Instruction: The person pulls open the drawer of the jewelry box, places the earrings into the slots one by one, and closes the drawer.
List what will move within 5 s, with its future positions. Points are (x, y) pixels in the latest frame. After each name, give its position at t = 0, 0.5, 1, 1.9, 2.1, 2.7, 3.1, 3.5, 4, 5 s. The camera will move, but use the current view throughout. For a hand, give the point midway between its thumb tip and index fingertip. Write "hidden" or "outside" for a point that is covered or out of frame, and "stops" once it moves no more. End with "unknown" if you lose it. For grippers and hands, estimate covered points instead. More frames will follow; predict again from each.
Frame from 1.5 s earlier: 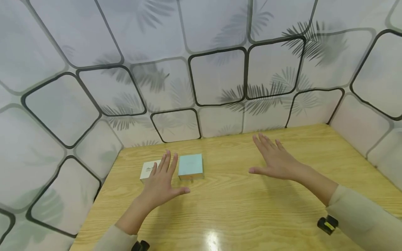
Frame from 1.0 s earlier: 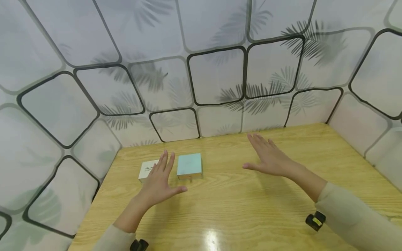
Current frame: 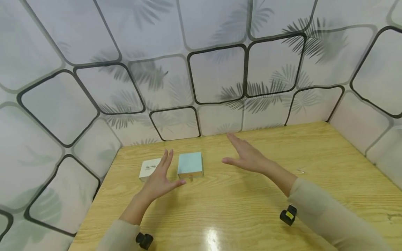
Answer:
left hand: (179, 165) (178, 162) (178, 160) (174, 155) (173, 155) (176, 160) (174, 160) (177, 157) (181, 157) (183, 161)

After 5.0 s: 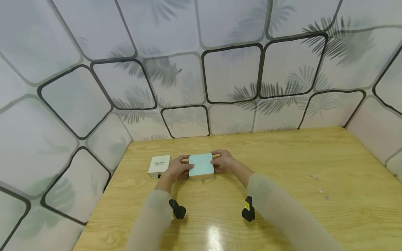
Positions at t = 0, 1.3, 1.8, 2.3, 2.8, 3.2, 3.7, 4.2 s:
light blue jewelry box with drawer: (202, 166) (208, 170) (212, 172) (217, 173) (221, 173) (220, 173) (222, 174) (225, 175)
left hand: (192, 160) (199, 164) (202, 165) (207, 166) (210, 166) (210, 166) (212, 168) (215, 169)
right hand: (211, 157) (219, 162) (222, 163) (227, 164) (231, 165) (230, 165) (233, 166) (236, 167)

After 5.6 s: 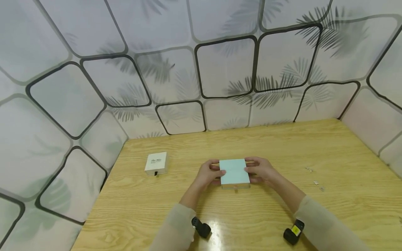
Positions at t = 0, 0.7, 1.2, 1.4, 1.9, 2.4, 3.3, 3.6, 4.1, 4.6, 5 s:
light blue jewelry box with drawer: (234, 173) (239, 176) (242, 179) stops
left hand: (222, 166) (227, 169) (229, 172) (229, 171) (230, 171) (230, 171) (228, 174) (230, 177) (230, 175) stops
right hand: (244, 164) (249, 167) (252, 169) (252, 169) (255, 179) (258, 192) (246, 201) (244, 201) (243, 199) (240, 200) (241, 204)

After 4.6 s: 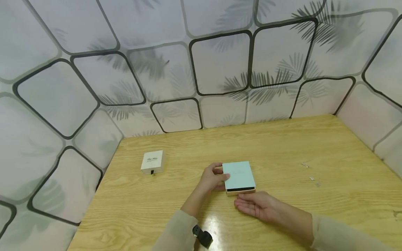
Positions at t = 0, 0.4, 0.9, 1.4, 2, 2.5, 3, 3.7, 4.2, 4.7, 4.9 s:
right hand: (238, 196) (238, 199) (239, 206) (239, 209) (240, 216) (242, 221) (242, 224) (253, 231) (262, 228) (267, 211) (268, 206)

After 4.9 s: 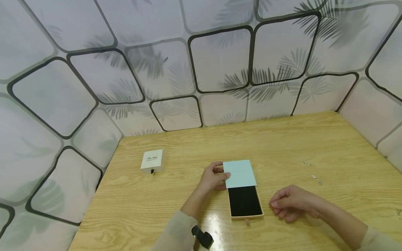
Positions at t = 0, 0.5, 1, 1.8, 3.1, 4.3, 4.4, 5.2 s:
small silver earring: (320, 183) (320, 183) (320, 183) (320, 183) (320, 181) (315, 184) (313, 184) (305, 182)
right hand: (270, 206) (280, 191) (296, 183) (318, 176) (317, 181) (314, 183) (313, 183) (304, 184)

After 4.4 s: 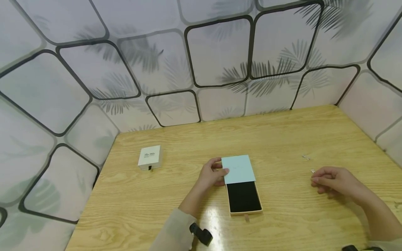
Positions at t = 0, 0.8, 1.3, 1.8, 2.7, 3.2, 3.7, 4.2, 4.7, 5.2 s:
small silver earring: (313, 181) (304, 179) (293, 181) (284, 183) (264, 185) (255, 184) (246, 186) (242, 191) stops
right hand: (313, 179) (303, 180) (292, 181) (283, 184) (263, 187) (254, 186) (245, 188) (240, 193) stops

